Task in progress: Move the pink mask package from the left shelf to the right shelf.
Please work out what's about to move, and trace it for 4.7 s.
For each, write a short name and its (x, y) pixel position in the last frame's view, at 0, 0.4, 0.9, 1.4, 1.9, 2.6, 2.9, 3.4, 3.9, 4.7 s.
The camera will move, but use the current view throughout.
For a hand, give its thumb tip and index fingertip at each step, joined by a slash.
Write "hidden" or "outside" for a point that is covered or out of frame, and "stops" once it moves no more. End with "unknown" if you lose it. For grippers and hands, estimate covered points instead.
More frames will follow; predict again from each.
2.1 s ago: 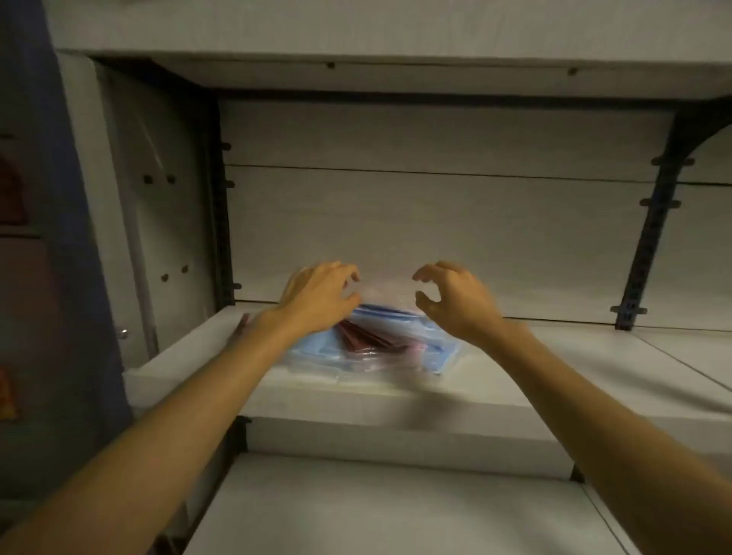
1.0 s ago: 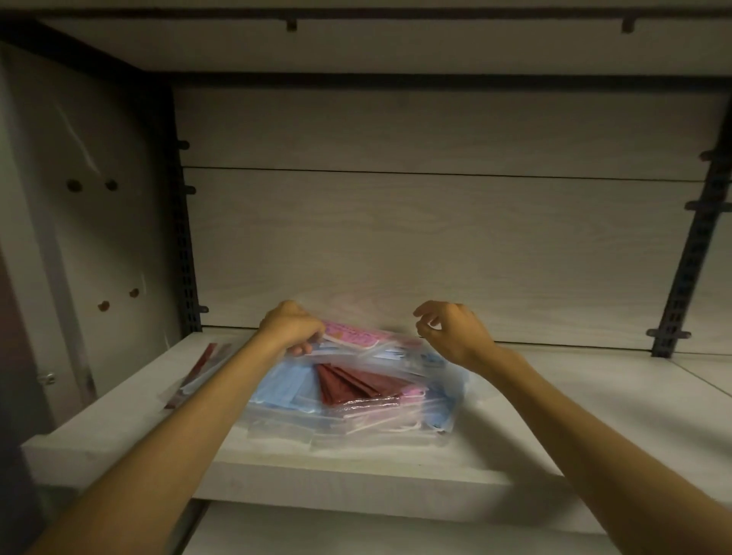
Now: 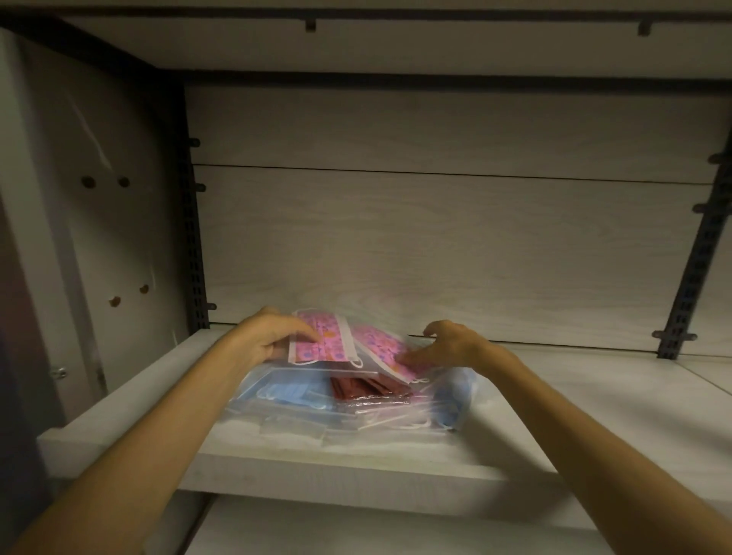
pink mask package: (321, 340) (307, 328) (321, 327) (502, 462) outside outside outside outside outside outside
pink mask package: (385, 350) (403, 346) (451, 336) (709, 487) outside outside outside outside outside hidden
left hand: (318, 344)/(312, 334) (298, 335)/(298, 325) (310, 351)/(320, 338) (476, 488)/(490, 450) outside outside outside outside outside outside
right hand: (397, 356)/(424, 337) (421, 363)/(436, 362) (471, 360)/(462, 361) outside/(728, 532) outside outside outside outside outside outside

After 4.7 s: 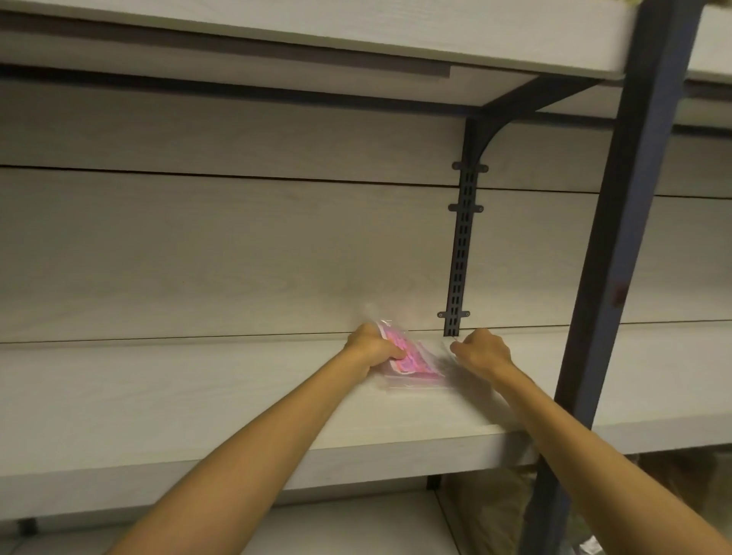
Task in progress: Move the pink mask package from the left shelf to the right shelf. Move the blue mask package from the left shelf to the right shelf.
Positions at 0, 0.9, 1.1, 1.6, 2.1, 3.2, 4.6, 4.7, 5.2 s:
left hand: (408, 354)/(389, 347) (358, 349)/(358, 339) (284, 352)/(286, 341) outside outside outside outside outside outside
right hand: (459, 347)/(470, 354) (422, 347)/(425, 334) (350, 351)/(354, 341) outside outside outside outside outside outside

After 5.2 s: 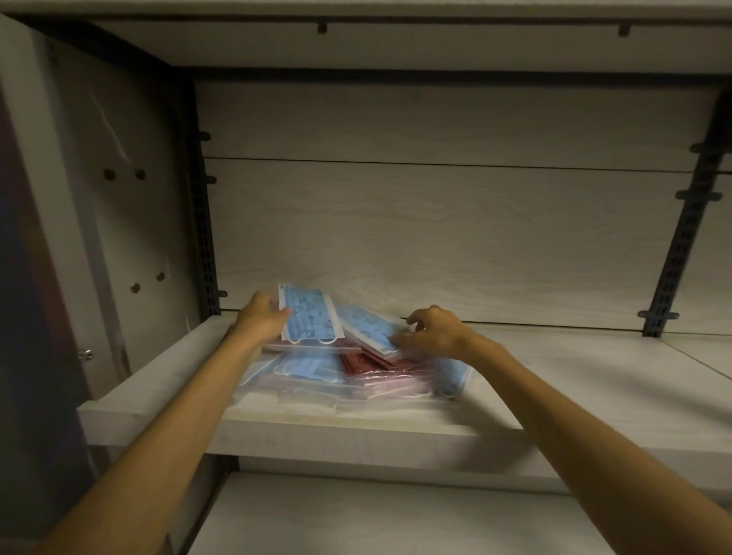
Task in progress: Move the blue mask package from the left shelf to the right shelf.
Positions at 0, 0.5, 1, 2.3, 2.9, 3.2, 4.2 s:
blue mask package: (309, 315) (305, 319) (304, 315) outside outside outside outside
blue mask package: (371, 328) (388, 330) (401, 329) outside outside outside outside
left hand: (289, 310)/(284, 304) (299, 331)/(295, 318) (296, 340)/(301, 322) outside outside outside outside
right hand: (389, 337)/(410, 324) (407, 345)/(429, 345) (427, 347)/(424, 347) outside outside outside outside

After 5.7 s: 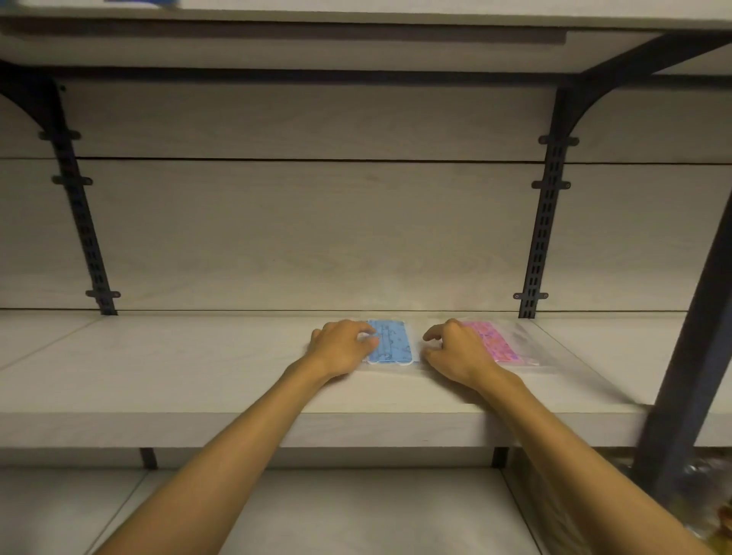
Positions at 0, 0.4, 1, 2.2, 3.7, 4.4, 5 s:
left hand: (377, 336)/(374, 328) (314, 340)/(317, 327) outside outside outside outside outside
right hand: (432, 349)/(427, 336) (359, 350)/(356, 337) outside outside outside outside outside

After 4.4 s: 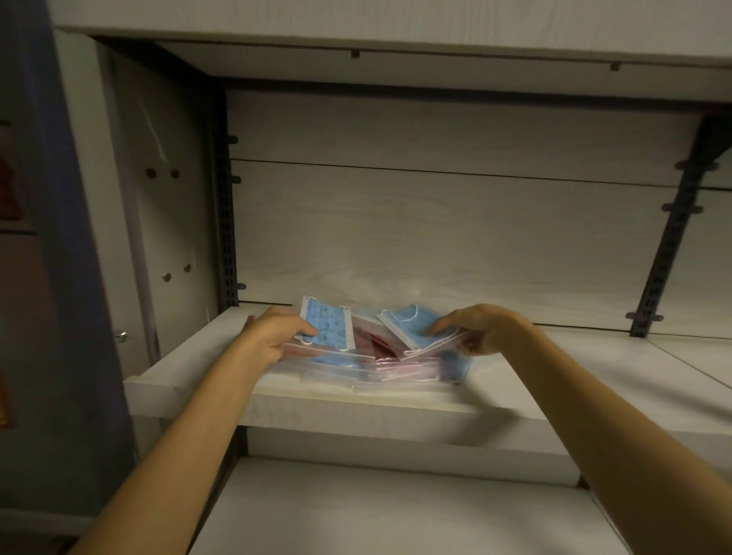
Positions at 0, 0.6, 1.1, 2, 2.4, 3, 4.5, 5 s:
blue mask package: (327, 325) (355, 319) (524, 387) outside outside outside outside outside
blue mask package: (417, 327) (451, 325) (731, 446) outside outside outside hidden hidden
left hand: (315, 338)/(317, 327) (340, 342)/(350, 324) (514, 418)/(514, 388) outside outside outside outside outside
right hand: (428, 340)/(441, 339) (476, 347)/(468, 340) (720, 462)/(685, 441) outside outside outside outside outside

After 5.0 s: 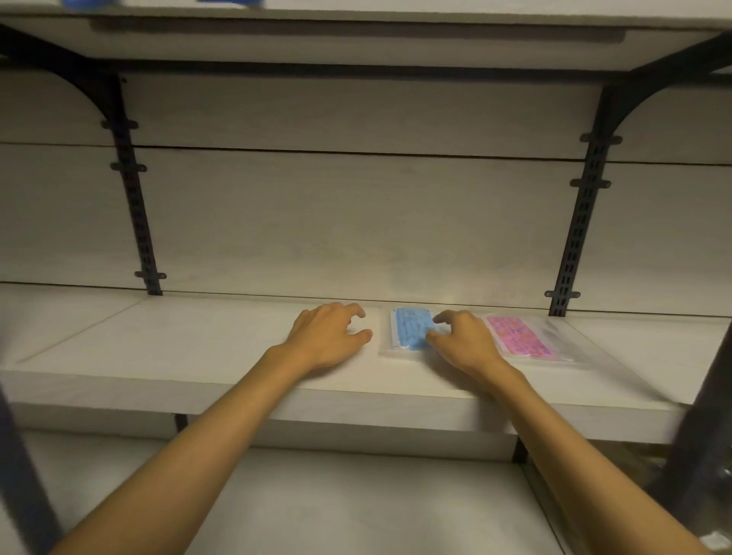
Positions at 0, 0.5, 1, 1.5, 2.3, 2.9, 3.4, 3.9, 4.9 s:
left hand: (370, 328)/(364, 313) (195, 359)/(206, 338) outside outside outside outside outside outside outside
right hand: (430, 332)/(435, 319) (220, 374)/(222, 352) outside outside outside outside outside outside outside

